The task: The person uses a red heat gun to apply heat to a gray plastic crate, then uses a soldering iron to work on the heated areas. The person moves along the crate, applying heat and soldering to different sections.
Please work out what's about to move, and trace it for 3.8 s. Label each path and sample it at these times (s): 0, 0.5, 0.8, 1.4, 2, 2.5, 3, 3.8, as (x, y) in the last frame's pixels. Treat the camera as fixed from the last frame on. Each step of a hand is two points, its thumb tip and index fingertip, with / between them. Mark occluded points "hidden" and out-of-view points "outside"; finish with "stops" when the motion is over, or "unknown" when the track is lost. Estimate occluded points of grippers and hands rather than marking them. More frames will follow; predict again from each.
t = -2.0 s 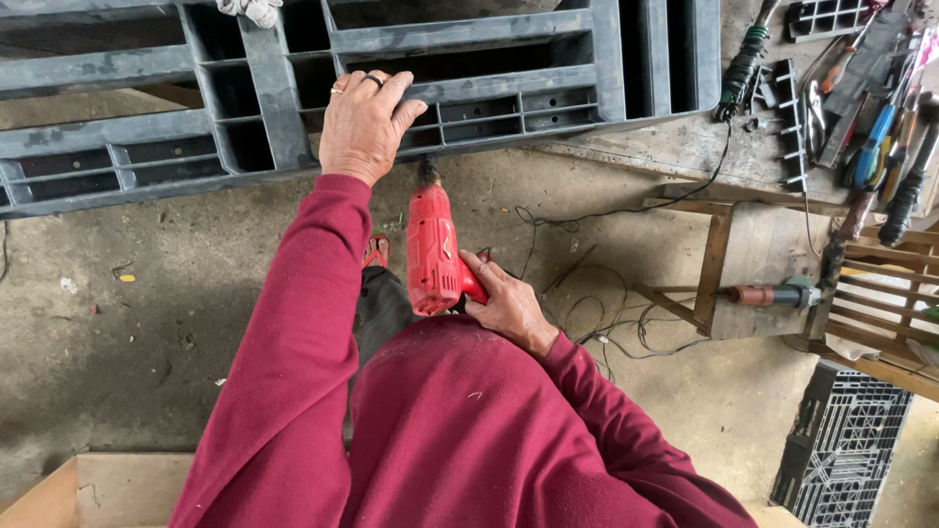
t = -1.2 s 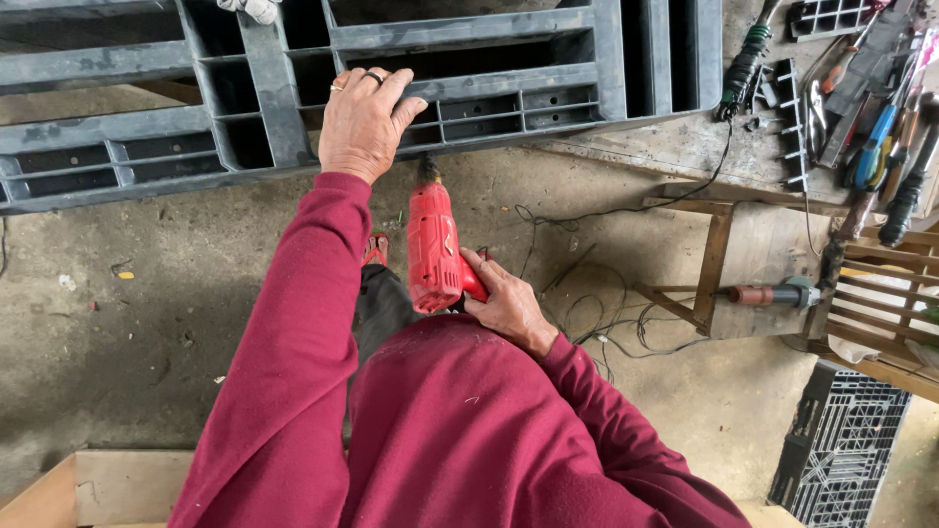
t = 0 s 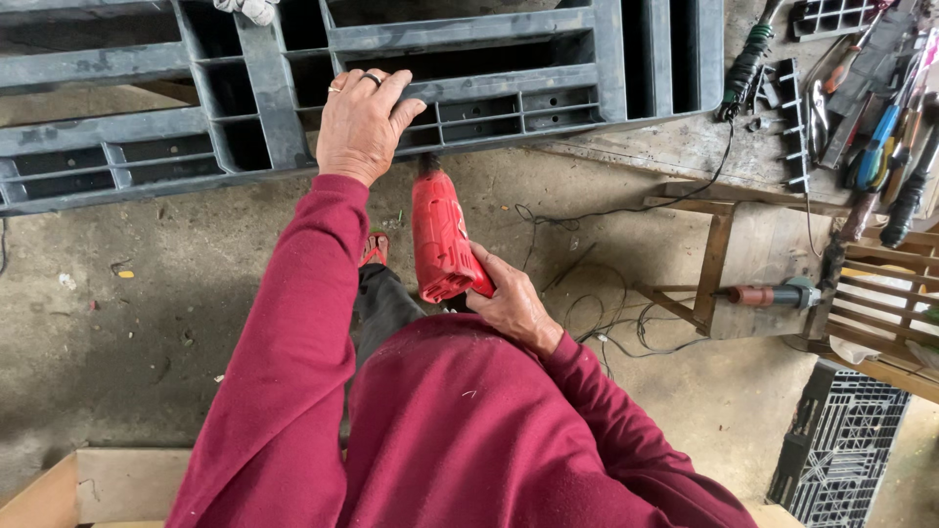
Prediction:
red heat gun: (442, 239) (442, 236) (445, 230) (431, 236) (419, 230) (420, 230) (423, 231) (427, 215)
left hand: (423, 103)/(404, 73) (424, 103)/(405, 72) (424, 103)/(405, 72) (379, 157)/(366, 135) (394, 239)/(396, 205) (393, 234)/(397, 203) (398, 233)/(399, 205) (405, 210)/(406, 185)
right hand: (472, 293)/(468, 239) (471, 293)/(467, 235) (471, 287)/(470, 233) (461, 289)/(457, 233) (455, 287)/(444, 229) (454, 288)/(443, 231) (454, 289)/(447, 233) (438, 281)/(449, 223)

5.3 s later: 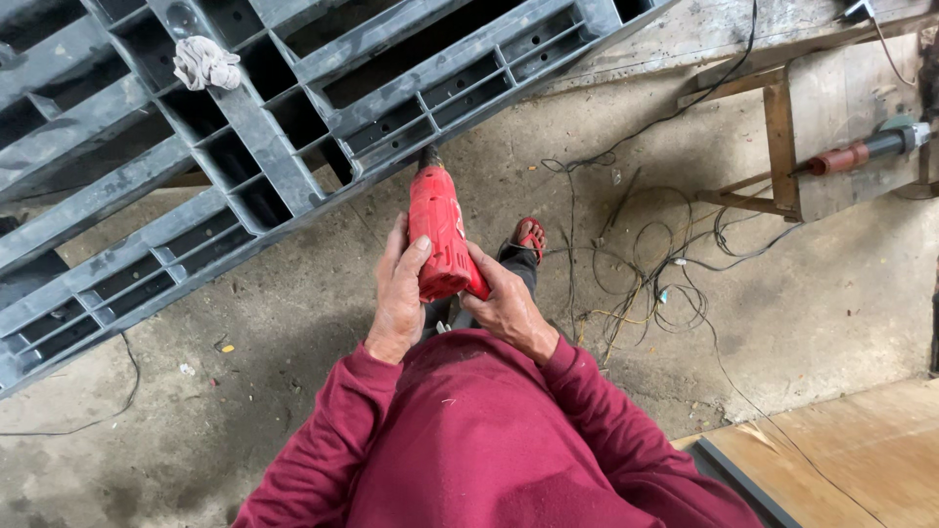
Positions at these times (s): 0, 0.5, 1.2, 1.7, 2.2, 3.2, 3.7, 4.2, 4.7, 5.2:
red heat gun: (439, 232) (443, 234) (429, 224) (420, 220) (424, 225) (450, 283) (527, 288) (772, 183) outside outside
left hand: (421, 239)/(414, 209) (430, 242)/(431, 210) (411, 238)/(404, 203) (397, 231)/(394, 195) (398, 233)/(401, 197) (430, 282)/(424, 246) (493, 310)/(477, 263) (670, 209)/(664, 161) (781, 57)/(772, 32) (660, 76)/(626, 45)
right hand: (464, 297)/(464, 237) (469, 300)/(467, 240) (458, 290)/(456, 231) (449, 285)/(445, 225) (452, 287)/(445, 227) (500, 309)/(473, 259) (527, 332)/(527, 291) (659, 255)/(701, 212) (786, 111)/(846, 62) (741, 68)/(794, 12)

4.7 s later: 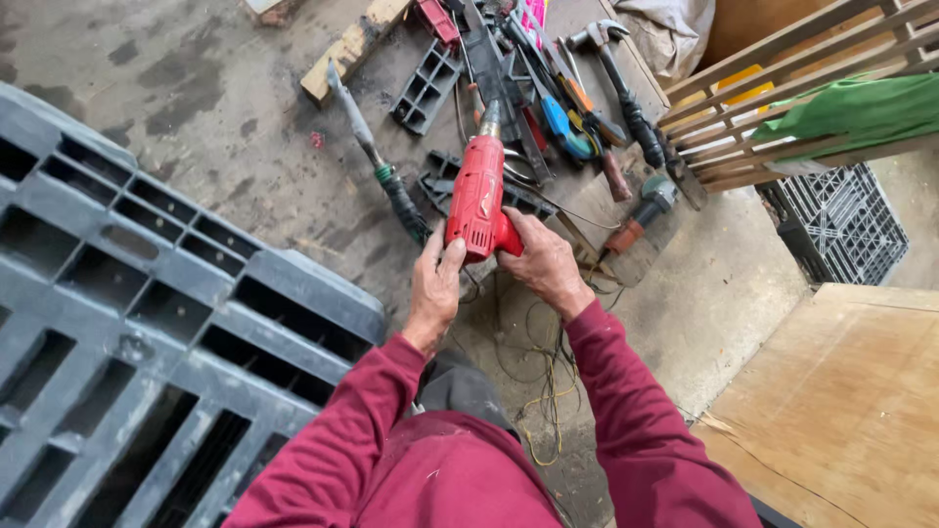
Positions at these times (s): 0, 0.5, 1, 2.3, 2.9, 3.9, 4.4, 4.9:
red heat gun: (478, 194) (427, 167) (416, 196) (416, 196) (416, 196) hidden hidden hidden
soldering iron with green and black handle: (384, 173) (384, 173) (366, 278) (411, 459) outside (310, 521) (305, 525) outside
left hand: (458, 241)/(448, 216) (411, 272)/(375, 263) (413, 304)/(394, 317) (432, 465)/(426, 449) outside (235, 472)/(198, 432) stops
right hand: (500, 251)/(505, 206) (460, 228)/(460, 183) (443, 316)/(434, 287) (446, 458)/(447, 433) (456, 508)/(440, 462) (371, 473)/(344, 435) (373, 472)/(337, 435) (365, 478)/(334, 439)

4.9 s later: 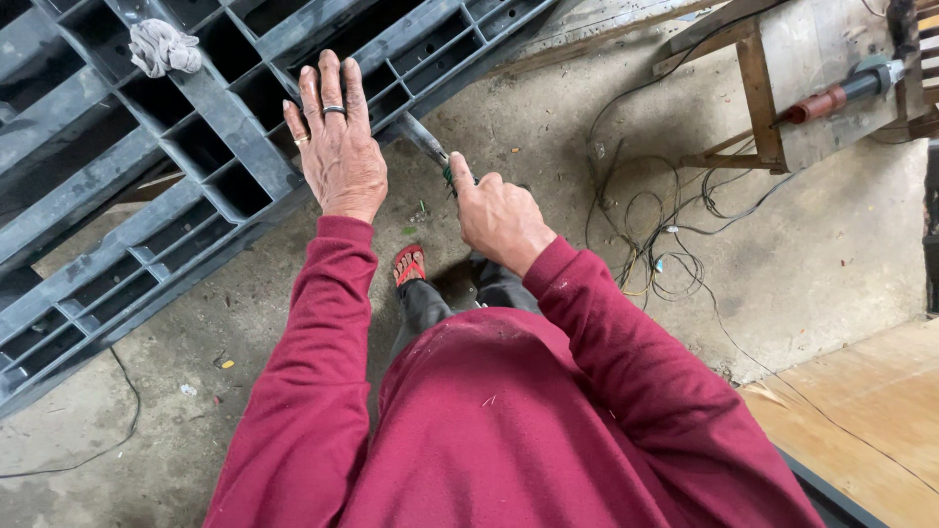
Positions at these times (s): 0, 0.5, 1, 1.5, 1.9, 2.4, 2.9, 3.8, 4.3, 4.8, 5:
soldering iron with green and black handle: (448, 167) (448, 168) (450, 171) (451, 154) (449, 162) (452, 157) (448, 159) (465, 179) (467, 191) (471, 187) (473, 185)
right hand: (470, 207)/(461, 152) (472, 206)/(463, 151) (471, 206)/(466, 155) (470, 191)/(466, 138) (464, 197)/(464, 146) (476, 194)/(461, 139) (472, 194)/(459, 140) (481, 213)/(480, 163) (492, 226)/(481, 171) (497, 228)/(489, 171) (496, 223)/(486, 166)

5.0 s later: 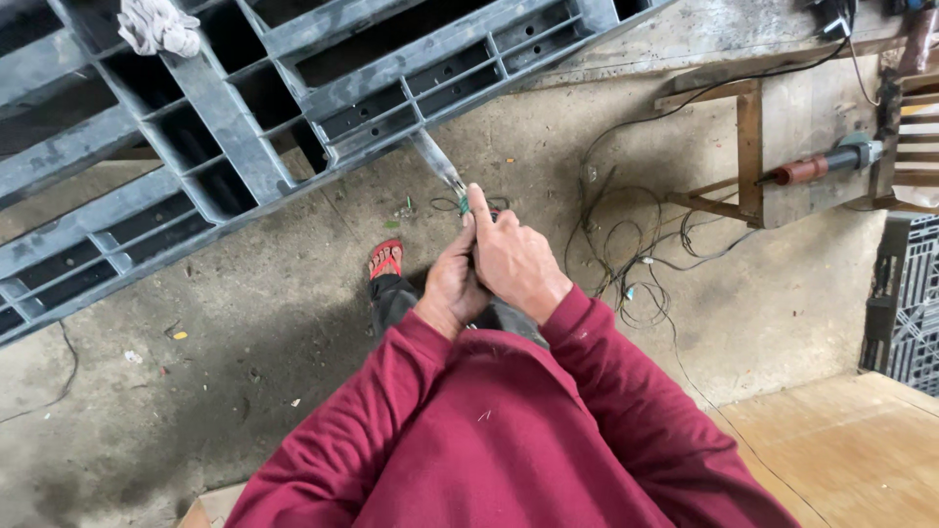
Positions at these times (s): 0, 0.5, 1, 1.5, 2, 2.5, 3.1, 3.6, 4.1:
soldering iron with green and black handle: (464, 199) (444, 230) (434, 248) (428, 239) (442, 238) (435, 237) (418, 226) (443, 251) (460, 257)
left hand: (467, 218)/(498, 217) (442, 249)/(465, 252) (463, 286)/(433, 291) (453, 271)/(411, 253) (466, 271)/(419, 251) (460, 270)/(412, 253) (445, 258)/(399, 243) (468, 285)/(423, 265) (486, 288)/(438, 272)
right hand: (481, 242)/(480, 184) (463, 268)/(460, 240) (449, 120)/(435, 61) (448, 119)/(428, 68) (445, 111)/(427, 61) (452, 114)/(436, 65) stops

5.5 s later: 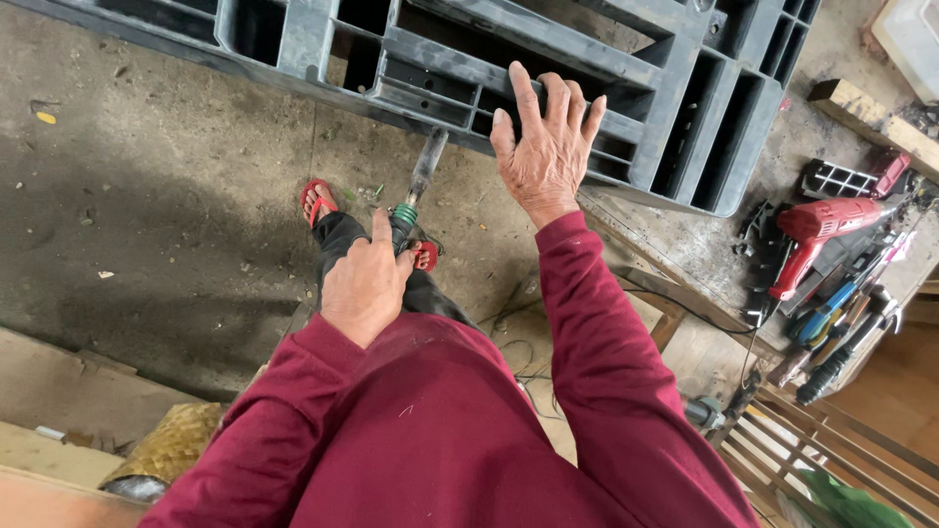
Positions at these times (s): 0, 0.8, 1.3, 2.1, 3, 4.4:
soldering iron with green and black handle: (405, 211) (394, 195) (403, 221) (389, 245) (389, 267) (388, 258)
left hand: (411, 256)/(372, 212) (399, 242)/(361, 196) (407, 264)/(373, 220) (396, 287)/(364, 245) (382, 181)/(400, 140) (411, 108)/(453, 87)
right hand: (499, 113)/(518, 67) (499, 113)/(518, 67) (498, 109)/(518, 62) (472, 240)/(484, 221) (386, 283)/(374, 282) (380, 271)/(377, 272)

